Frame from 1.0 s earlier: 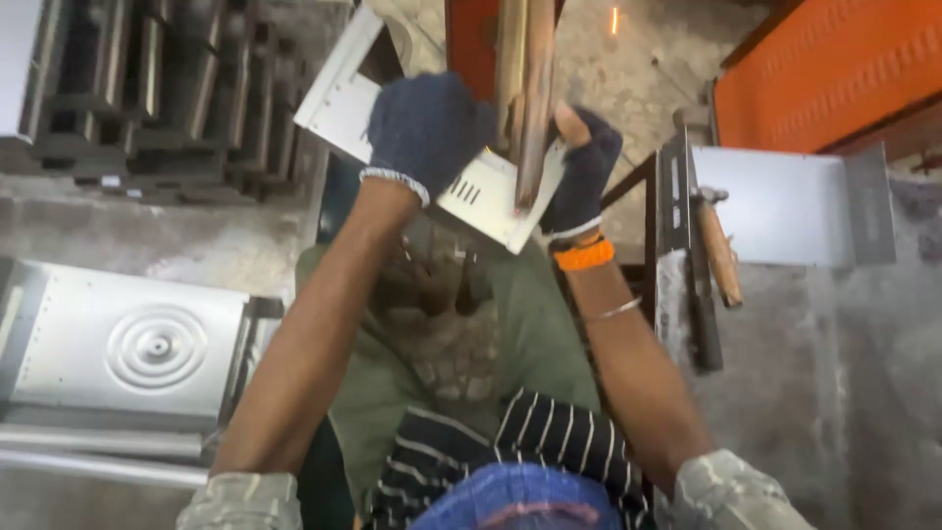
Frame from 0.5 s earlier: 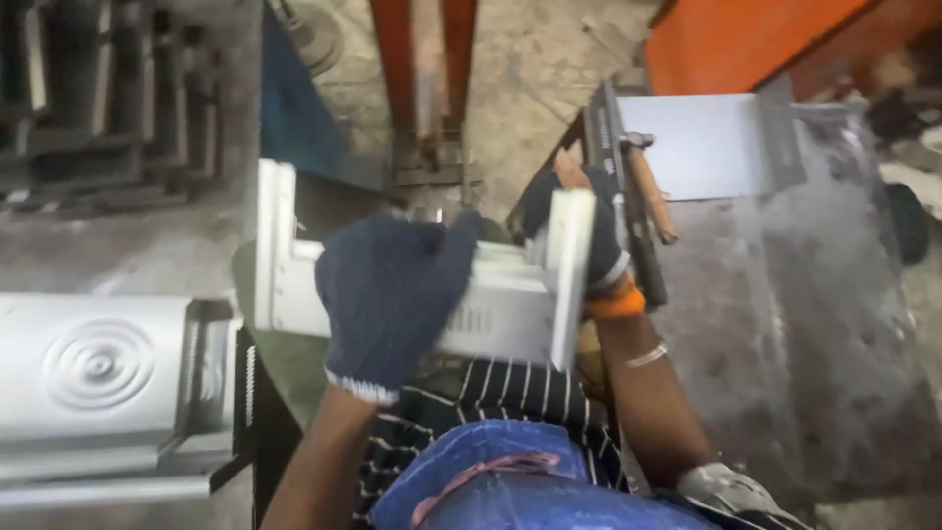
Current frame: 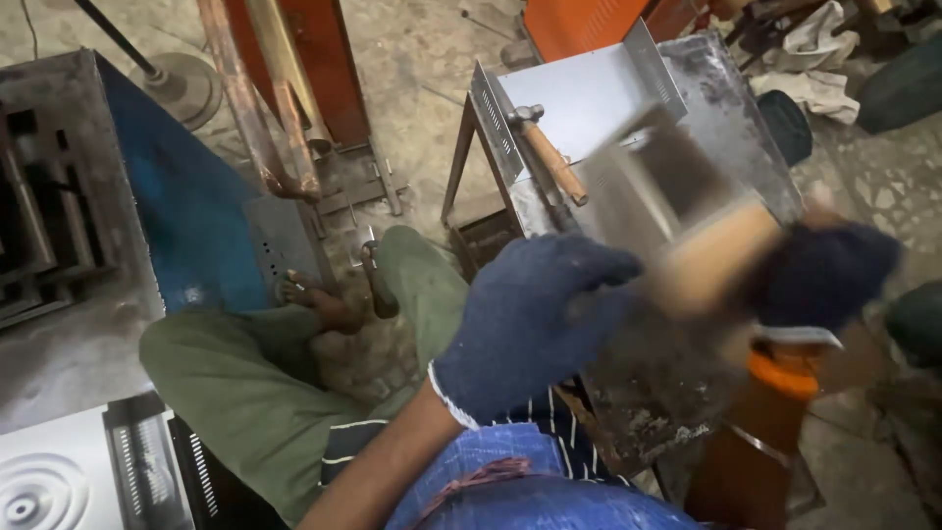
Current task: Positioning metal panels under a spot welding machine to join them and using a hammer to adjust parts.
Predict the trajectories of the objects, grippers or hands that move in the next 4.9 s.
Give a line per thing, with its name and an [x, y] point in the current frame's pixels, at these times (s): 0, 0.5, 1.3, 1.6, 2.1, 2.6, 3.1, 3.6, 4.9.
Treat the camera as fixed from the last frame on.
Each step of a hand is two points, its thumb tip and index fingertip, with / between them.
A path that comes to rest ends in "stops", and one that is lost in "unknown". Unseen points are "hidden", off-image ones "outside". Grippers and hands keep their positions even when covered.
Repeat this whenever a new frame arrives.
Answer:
folded metal box assembly with vent slots: [684, 221] [716, 254] [520, 303] stops
large metal panel with embossed rings: [59, 478] [59, 478] outside outside outside [24, 455] [383, 303] [375, 167] [279, 125]
left hand: [631, 304]/[632, 272] [543, 294]/[543, 282] [134, 433]/[86, 459] [103, 437]/[54, 454] outside outside [118, 396]/[46, 364] [274, 256]/[286, 251] outside
right hand: [774, 200]/[770, 227] [641, 203]/[663, 218] [245, 461]/[241, 447] [273, 418]/[270, 402] [218, 440]/[222, 426] [256, 383]/[239, 403] [359, 286]/[330, 301] [474, 194]/[420, 200] [341, 280]/[347, 263]

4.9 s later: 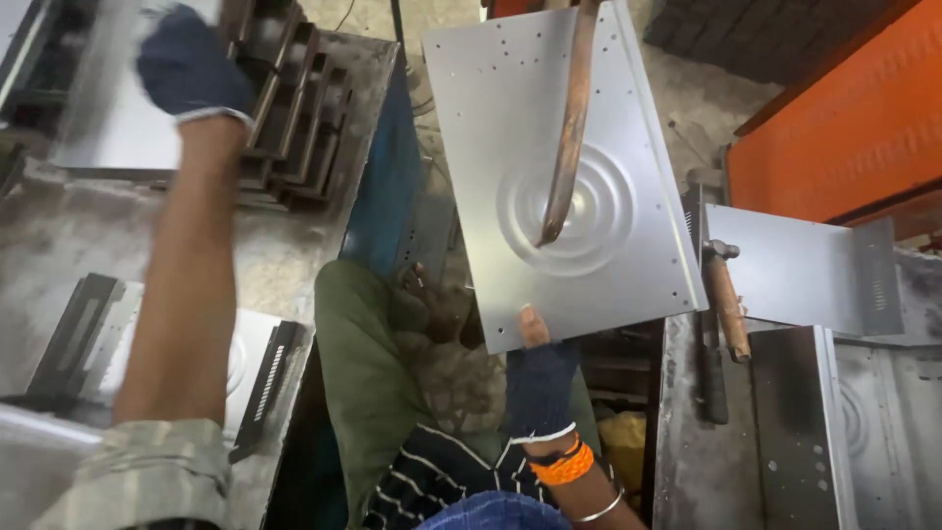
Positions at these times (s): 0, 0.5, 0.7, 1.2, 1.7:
narrow flanged metal side panel: [135, 85] [248, 155] [286, 197] [427, 245] [449, 219]
left hand: [207, 48]/[196, 42] [246, 157]/[271, 171] [243, 226]/[274, 207] [415, 235]/[439, 257] [426, 206]/[459, 215]
right hand: [520, 317]/[524, 303] [518, 322]/[520, 298] [536, 312]/[546, 286] [551, 327]/[552, 312] [547, 355]/[545, 321]

